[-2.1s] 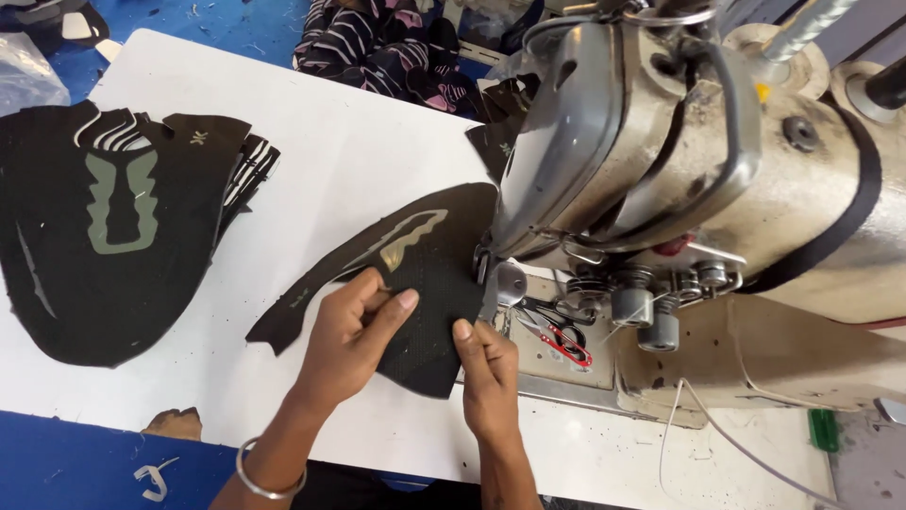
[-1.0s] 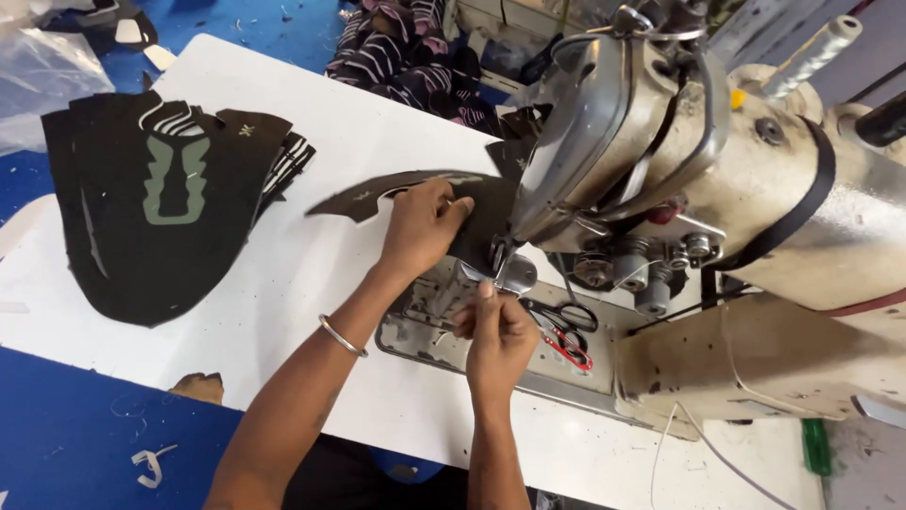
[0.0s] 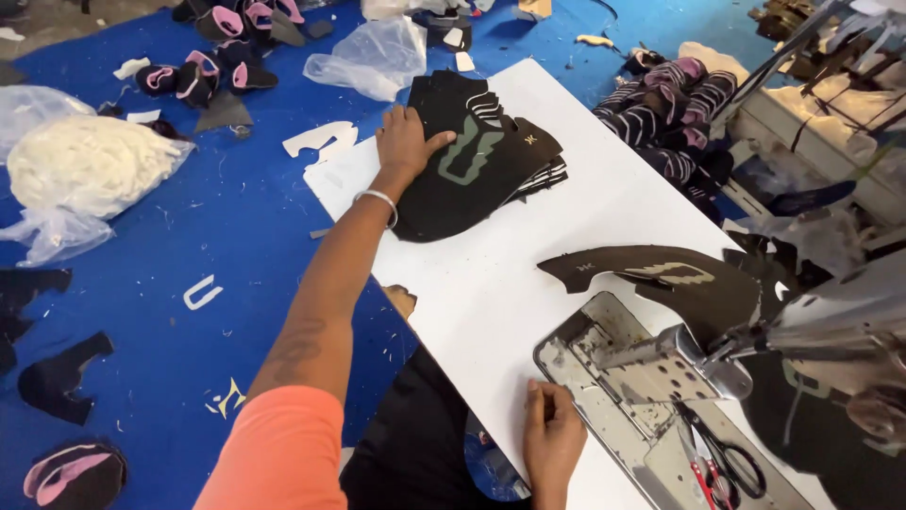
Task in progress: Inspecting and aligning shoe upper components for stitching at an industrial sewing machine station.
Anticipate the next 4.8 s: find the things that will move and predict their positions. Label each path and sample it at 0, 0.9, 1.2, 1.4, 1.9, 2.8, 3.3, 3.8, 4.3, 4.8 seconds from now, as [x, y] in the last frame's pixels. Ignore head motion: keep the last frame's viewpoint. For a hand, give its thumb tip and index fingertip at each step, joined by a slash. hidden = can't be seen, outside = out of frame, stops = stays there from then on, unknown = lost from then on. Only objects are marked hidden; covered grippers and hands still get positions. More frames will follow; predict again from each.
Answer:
black shoe upper with green trim: [672, 283] [672, 283] [672, 283] [672, 283] [672, 283] [727, 290] [709, 289] [684, 286] [699, 279] hidden
black shoe upper with green trim: [464, 159] [483, 435] [493, 437] [497, 435] [528, 395] [526, 400] [529, 405] [556, 402] [562, 410] [551, 407]
left hand: [452, 133]/[413, 115] [415, 386]/[424, 344] [418, 393]/[420, 357] [409, 392]/[408, 373] [457, 338]/[460, 305] [475, 347]/[467, 316] [476, 349]/[470, 321] [508, 334]/[508, 308] [515, 346]/[517, 319] [504, 347]/[504, 323]
right hand: [534, 384]/[534, 393] [621, 472]/[600, 430] [645, 425]/[610, 426] [655, 402]/[620, 408] [627, 400]/[593, 405] [686, 317]/[677, 321] [687, 329]/[672, 317] [723, 279]/[722, 278] [711, 330]/[712, 322] [750, 417]/[697, 417]

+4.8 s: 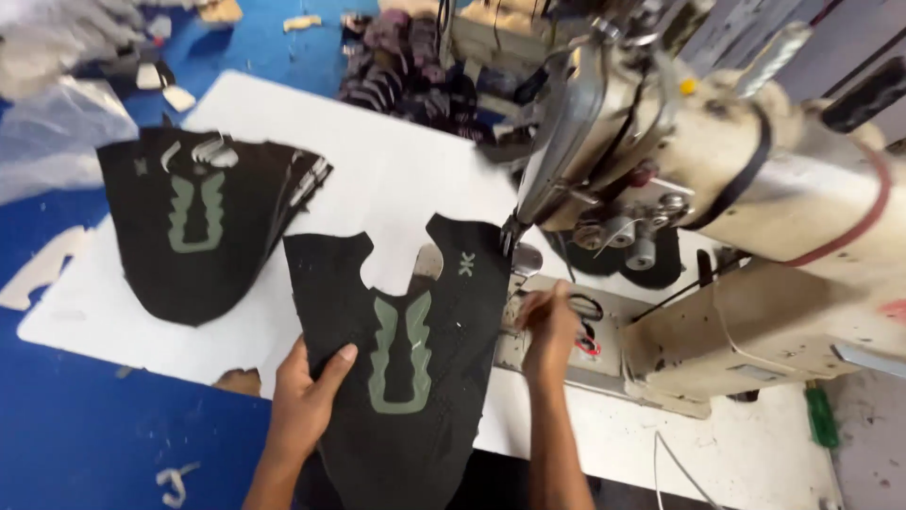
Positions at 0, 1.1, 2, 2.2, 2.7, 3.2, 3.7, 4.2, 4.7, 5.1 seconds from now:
black shoe upper with green trim: [399, 368] [420, 296] [457, 221] [451, 215] [411, 245] [400, 288] [420, 301] [440, 243] [461, 255] [471, 240]
left hand: [350, 343]/[344, 322] [358, 331]/[348, 301] [409, 255]/[404, 224] [410, 249]/[403, 219] [400, 295]/[396, 272] [452, 360]/[443, 325] [380, 427]/[370, 387] [428, 336]/[421, 328] [448, 283]/[439, 277] [456, 243]/[441, 229]
right hand: [566, 275]/[537, 298] [477, 336]/[464, 356] [476, 322]/[474, 354] [483, 308]/[476, 341] [495, 296]/[477, 316] [462, 307]/[452, 323] [474, 329]/[456, 335] [471, 336]/[449, 336] [480, 338]/[463, 358] [485, 306]/[470, 326]

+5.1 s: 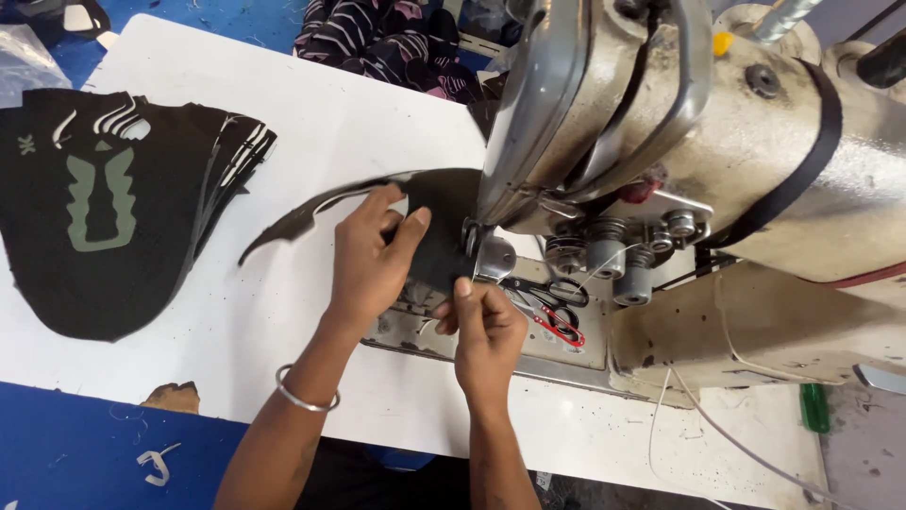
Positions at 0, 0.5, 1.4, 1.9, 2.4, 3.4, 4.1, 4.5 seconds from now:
black shoe upper with green trim: [432, 213] [403, 182] [403, 182] [403, 182] [403, 182] hidden hidden hidden
black shoe upper with green trim: [99, 215] [99, 215] [234, 389] [331, 432] [323, 413] [337, 380] [332, 348] [357, 306]
left hand: [424, 212]/[408, 195] [212, 185]/[214, 181] [121, 414]/[91, 351] [275, 464]/[270, 408] [255, 428]/[241, 388] [278, 365]/[258, 330] [286, 361]/[199, 306] [315, 324]/[303, 288]
right hand: [461, 283]/[445, 306] [435, 381]/[435, 380] [429, 359]/[404, 355] [462, 300]/[447, 314] [447, 304]/[425, 326] [520, 182]/[506, 199] [439, 290]/[447, 324] [436, 334]/[421, 344]

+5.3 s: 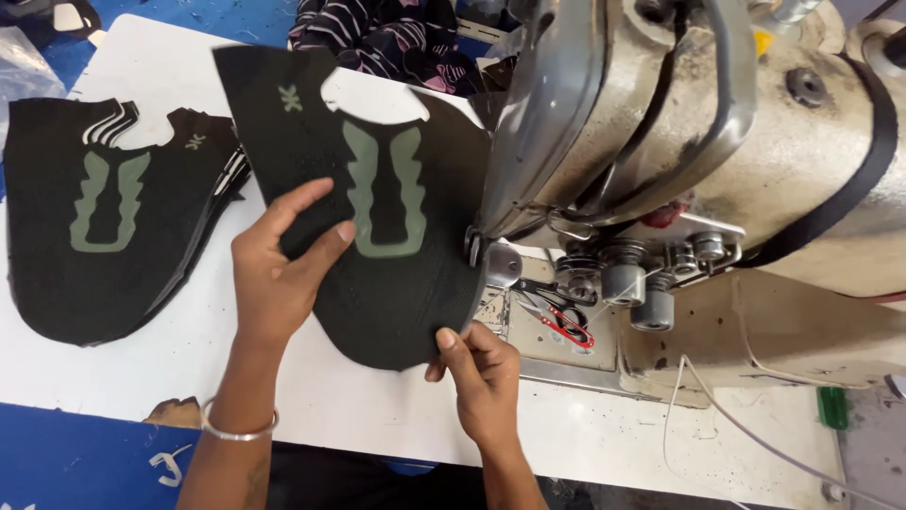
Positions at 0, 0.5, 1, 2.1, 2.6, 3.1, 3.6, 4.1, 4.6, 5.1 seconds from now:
black shoe upper with green trim: [386, 210] [373, 183] [311, 265] [378, 259] [407, 251] [428, 232] [426, 201] stops
black shoe upper with green trim: [108, 218] [108, 218] [108, 218] [108, 218] [108, 218] [108, 218] [108, 218] [87, 220] [315, 490] [325, 480]
left hand: [351, 228]/[331, 187] [348, 205]/[328, 170] [359, 335]/[349, 310] [388, 372]/[382, 358] [406, 296]/[400, 280] [425, 223]/[402, 215] [183, 199]/[173, 185] [95, 194]/[30, 190] [256, 497]/[238, 449] [266, 496]/[252, 453]
right hand: [444, 335]/[439, 359] [455, 292]/[440, 319] [472, 286]/[451, 304] [450, 334]/[438, 353] [456, 324]/[449, 348] [460, 301]/[447, 323] [453, 377]/[452, 382] [443, 368]/[445, 379] [471, 344]/[460, 369] [472, 324]/[466, 353]

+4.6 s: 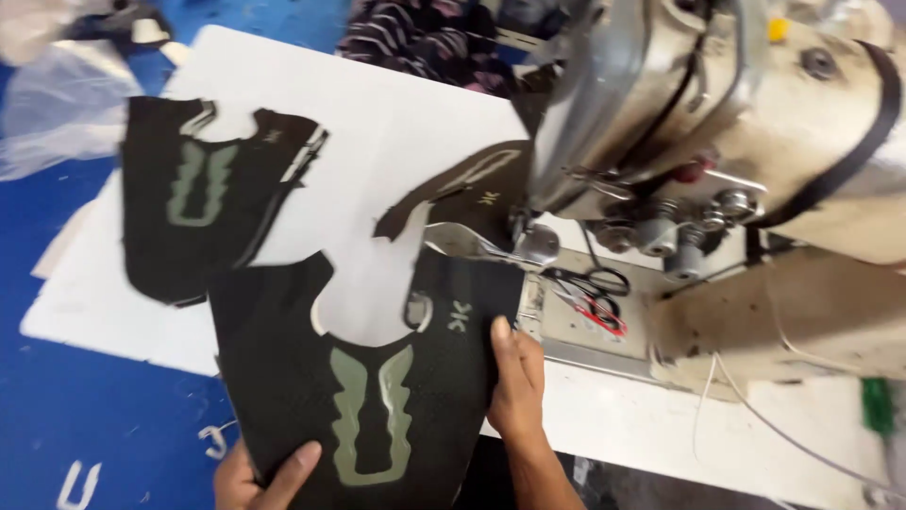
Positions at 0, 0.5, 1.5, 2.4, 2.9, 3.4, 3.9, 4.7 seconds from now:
black shoe upper with green trim: [371, 428] [376, 426] [383, 364] [404, 350] [422, 293] [448, 231] [459, 189] [383, 272]
left hand: [305, 452]/[292, 409] [312, 456]/[301, 417] [328, 364]/[318, 336] [354, 365]/[329, 335] [368, 295]/[338, 263] [406, 254]/[399, 223] [421, 204]/[404, 173] [422, 348]/[415, 320]
right hand: [503, 331]/[492, 354] [506, 312]/[499, 337] [515, 218]/[499, 218] [494, 306]/[485, 312] [488, 348]/[468, 361] [502, 312]/[496, 344] [505, 298]/[491, 326] [501, 291]/[483, 303]

